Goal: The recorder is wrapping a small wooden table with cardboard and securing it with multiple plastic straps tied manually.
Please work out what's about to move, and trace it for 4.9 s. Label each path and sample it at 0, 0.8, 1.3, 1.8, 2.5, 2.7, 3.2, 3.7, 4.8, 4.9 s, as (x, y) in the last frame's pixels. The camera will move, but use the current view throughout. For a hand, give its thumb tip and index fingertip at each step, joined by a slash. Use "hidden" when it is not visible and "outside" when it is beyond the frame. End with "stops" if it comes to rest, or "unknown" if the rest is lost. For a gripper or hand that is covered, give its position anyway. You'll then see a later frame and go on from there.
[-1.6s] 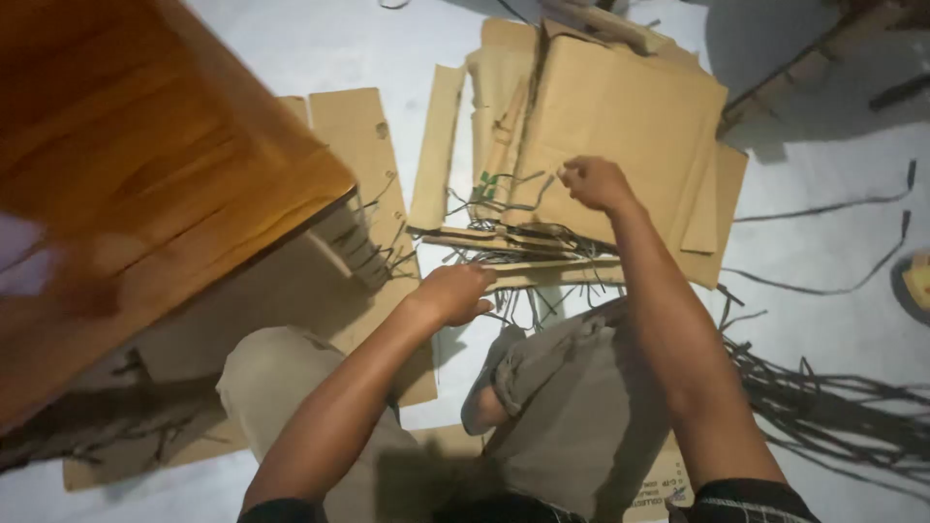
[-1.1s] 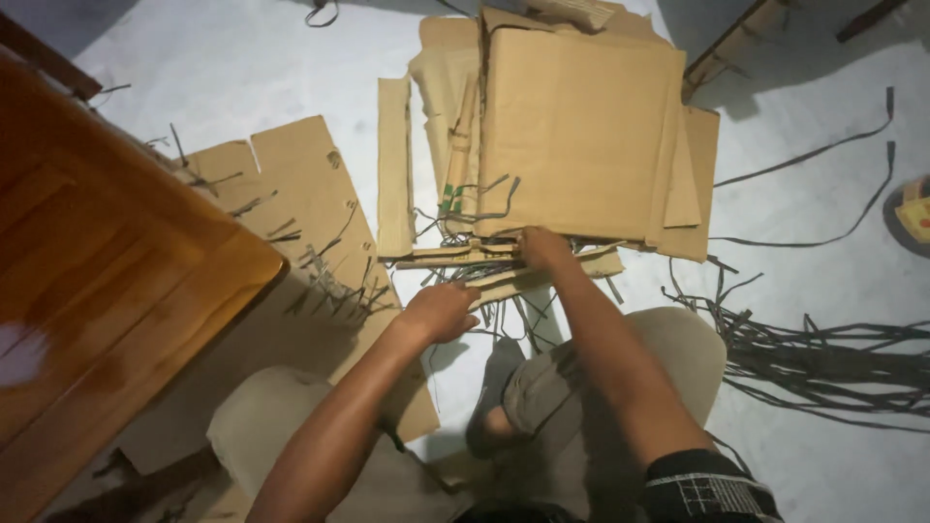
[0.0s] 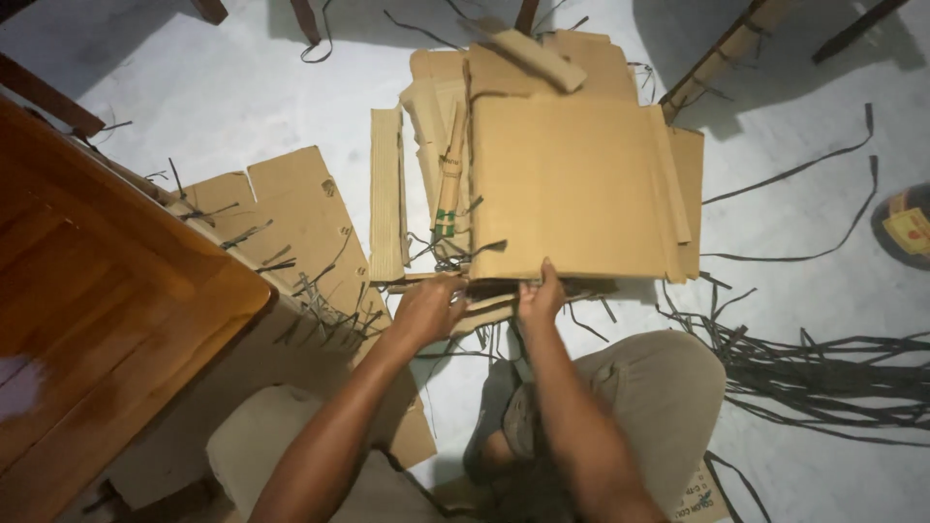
folded brown cardboard sheet: (567, 177) (556, 195) (563, 168) (564, 171) (581, 189) (591, 192) (610, 191) (557, 209) stops
pale stained cardboard sheet with a small hole: (427, 128) (427, 128) (427, 128) (427, 128) (427, 128) (427, 128) (474, 136) (439, 141) (178, 225) (137, 261)
left hand: (466, 302)/(465, 291) (483, 267)/(458, 246) (476, 246)/(469, 214) (467, 239)/(467, 222) (506, 279)/(503, 256) (524, 297)/(530, 269) (504, 253)/(500, 262) (453, 220)/(460, 236) (247, 387)/(281, 413) (207, 413)/(252, 446)
right hand: (546, 255)/(547, 267) (525, 279)/(530, 281) (520, 228)/(527, 229) (531, 271)/(526, 270) (524, 243)/(511, 236) (521, 236)/(508, 225) (527, 226)/(523, 236) (511, 232)/(502, 247) (376, 279)/(355, 298) (368, 279)/(346, 282)

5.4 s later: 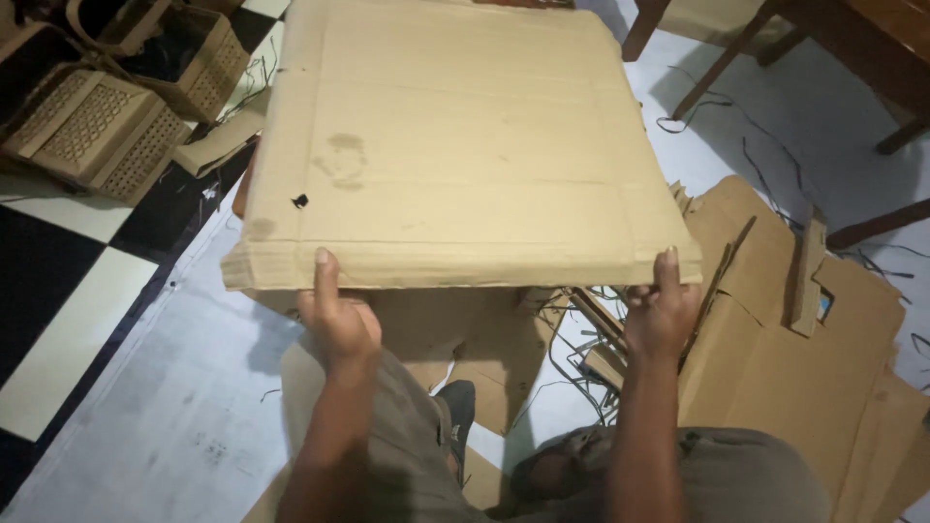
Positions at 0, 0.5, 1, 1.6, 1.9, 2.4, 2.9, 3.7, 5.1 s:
pale stained cardboard sheet with a small hole: (458, 142) (425, 135) (426, 113) (424, 112) (431, 111) (411, 125) (502, 186) stops
left hand: (321, 255)/(314, 239) (283, 240)/(283, 258) (278, 207)/(284, 240) (473, 242)/(495, 187) (466, 230)/(493, 193) (593, 287)/(602, 277) (685, 383)/(690, 376) (634, 431)/(641, 423) (625, 423)/(634, 425)
right hand: (674, 249)/(670, 247) (633, 224)/(645, 206) (579, 251)/(573, 212) (572, 230)/(571, 208) (580, 225)/(576, 208) (587, 252)/(583, 217) (694, 384)/(698, 344) (667, 487)/(673, 475) outside

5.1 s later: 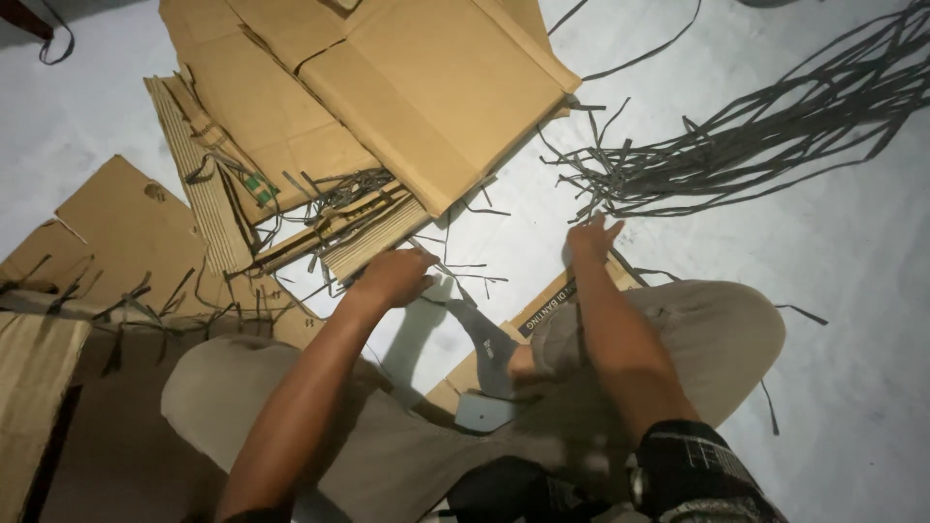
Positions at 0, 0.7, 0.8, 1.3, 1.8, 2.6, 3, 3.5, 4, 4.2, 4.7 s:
long black plastic strap: hidden (735, 194) (739, 195) (743, 204) (673, 218) (405, 287) (267, 354) (203, 469) (205, 486) (206, 492) (208, 507)
left hand: (429, 279)/(437, 264) (426, 290)/(432, 271) (426, 290)/(433, 272) (424, 293)/(433, 274) (423, 289)/(429, 267) (279, 264)/(288, 264) (126, 387)/(149, 388) outside outside outside outside
right hand: (580, 230)/(596, 214) (564, 241)/(585, 216) (571, 234)/(590, 202) (582, 226)/(584, 220) (468, 236)/(463, 231) (331, 277)/(333, 280) (191, 330)/(193, 328) (111, 515)/(111, 511) outside outside outside

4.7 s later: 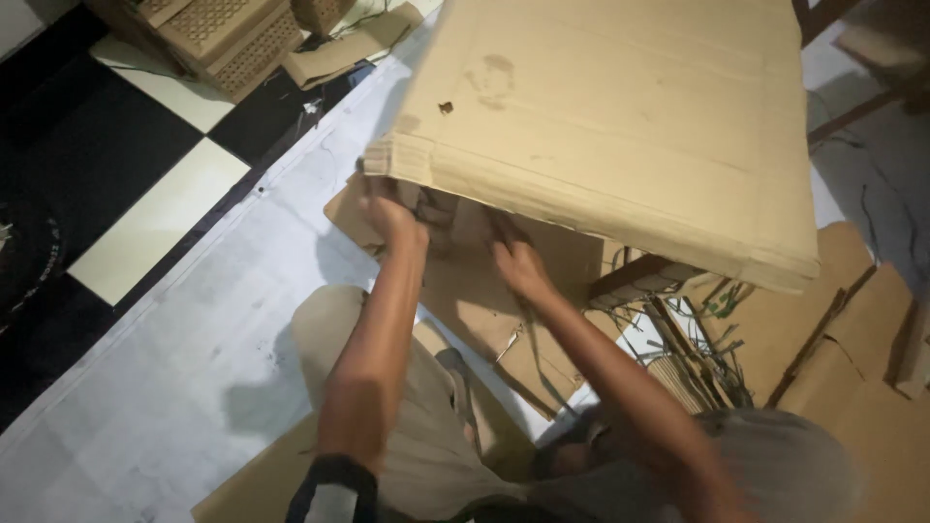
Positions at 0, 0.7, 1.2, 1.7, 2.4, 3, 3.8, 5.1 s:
long black plastic strap: (532, 327) (586, 279) (546, 308) (612, 338) (604, 351) (854, 202) (789, 198) (732, 196)
left hand: (348, 184)/(363, 190) (585, 336)/(581, 339) (665, 375)/(650, 356) (574, 284)/(576, 289) (576, 261)/(571, 268) (546, 278)/(510, 261) (462, 46)/(490, 27) (695, 188)/(749, 143)
right hand: (497, 246)/(500, 265) (619, 315)/(621, 324) (649, 302)/(634, 315) (720, 313)/(714, 318) (758, 245)/(759, 220) (822, 210)/(830, 203) (789, 216)/(789, 214) (789, 204)/(780, 197)

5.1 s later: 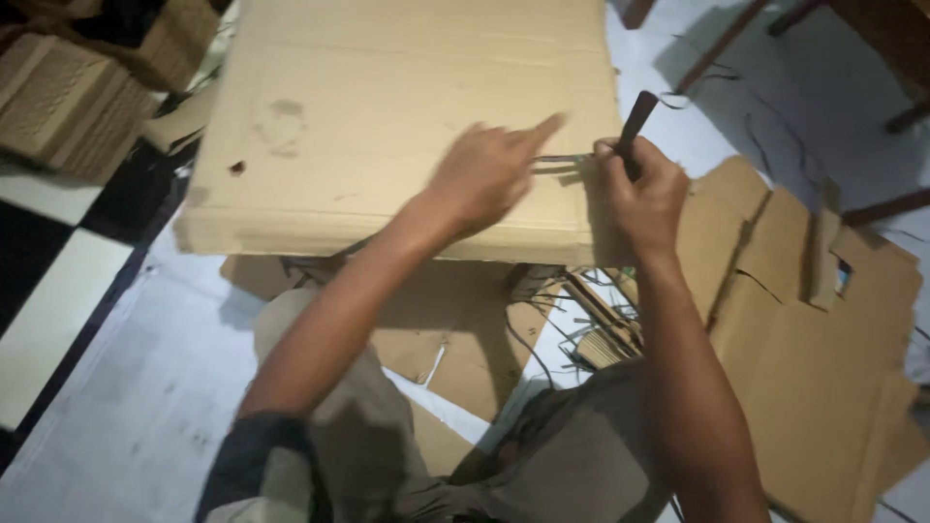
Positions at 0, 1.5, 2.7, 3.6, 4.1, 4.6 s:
long black plastic strap: (559, 160) (375, 202) (467, 147) (457, 160) stops
left hand: (528, 161)/(559, 107) (187, 236)/(186, 213) (421, 139)/(427, 143) (633, 152)/(631, 148) (635, 161)/(638, 161) (632, 164)/(644, 153)
right hand: (604, 156)/(600, 150) (560, 172)/(564, 168) (673, 160)/(670, 154) (681, 163)/(671, 168) (660, 163)/(660, 155) (657, 169)/(653, 164)

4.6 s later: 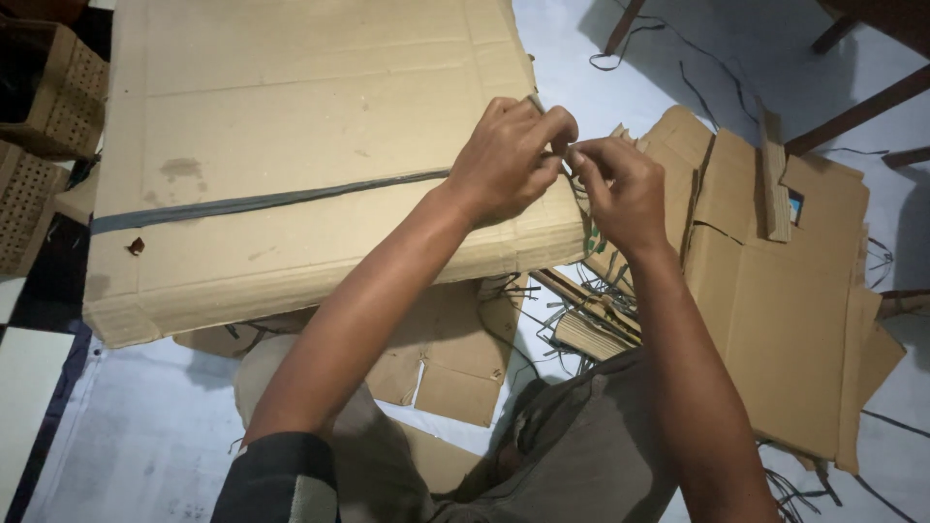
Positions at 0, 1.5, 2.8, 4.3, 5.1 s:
right hand: (580, 159)/(574, 154) (587, 146)/(587, 154) (578, 163)/(567, 177) (571, 160)/(564, 167) (567, 165)/(563, 161)

